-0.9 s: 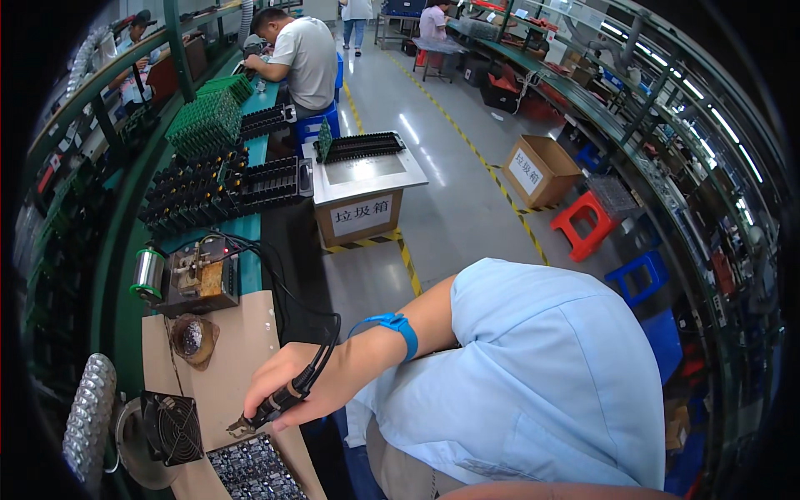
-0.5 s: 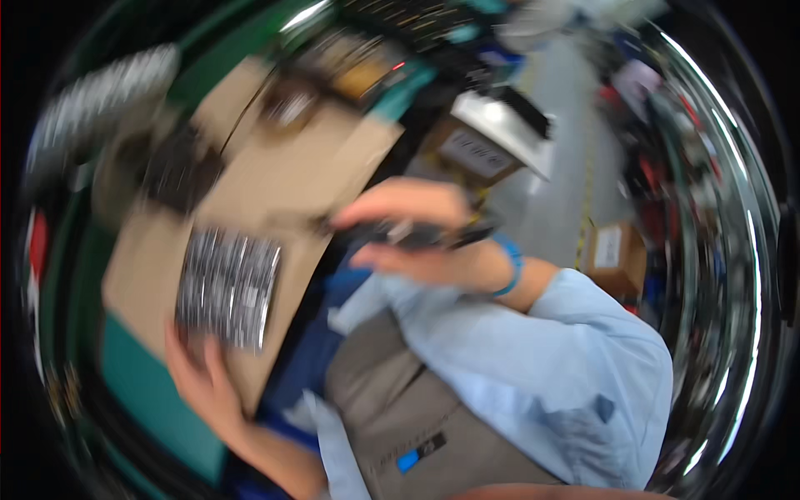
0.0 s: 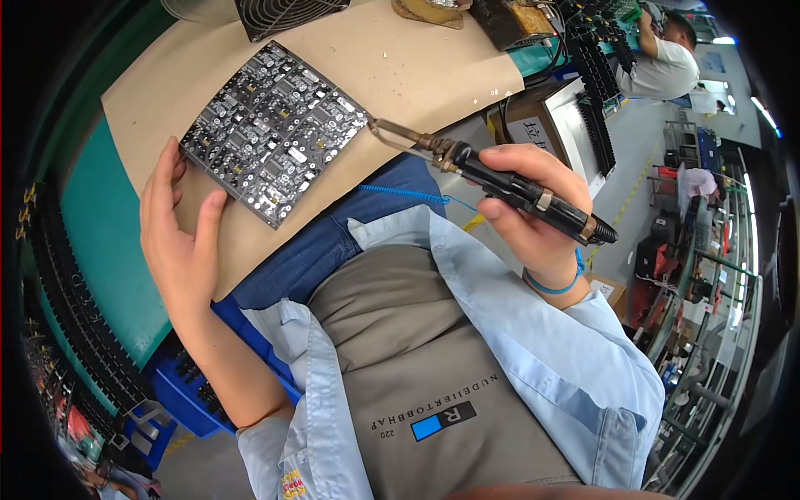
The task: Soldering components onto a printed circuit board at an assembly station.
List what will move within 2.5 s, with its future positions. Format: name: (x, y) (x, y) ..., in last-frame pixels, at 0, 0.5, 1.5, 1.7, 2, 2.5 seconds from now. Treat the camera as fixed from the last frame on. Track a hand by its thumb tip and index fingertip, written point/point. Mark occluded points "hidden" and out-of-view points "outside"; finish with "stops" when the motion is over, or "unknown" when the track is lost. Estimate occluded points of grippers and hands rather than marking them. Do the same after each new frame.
black-handled soldering iron: (500, 181) (478, 187) stops
right hand: (474, 203)/(485, 154) (460, 209)/(461, 163) (459, 210)/(461, 162) (457, 209)/(459, 161) (459, 209)/(461, 161) (461, 209)/(466, 159)

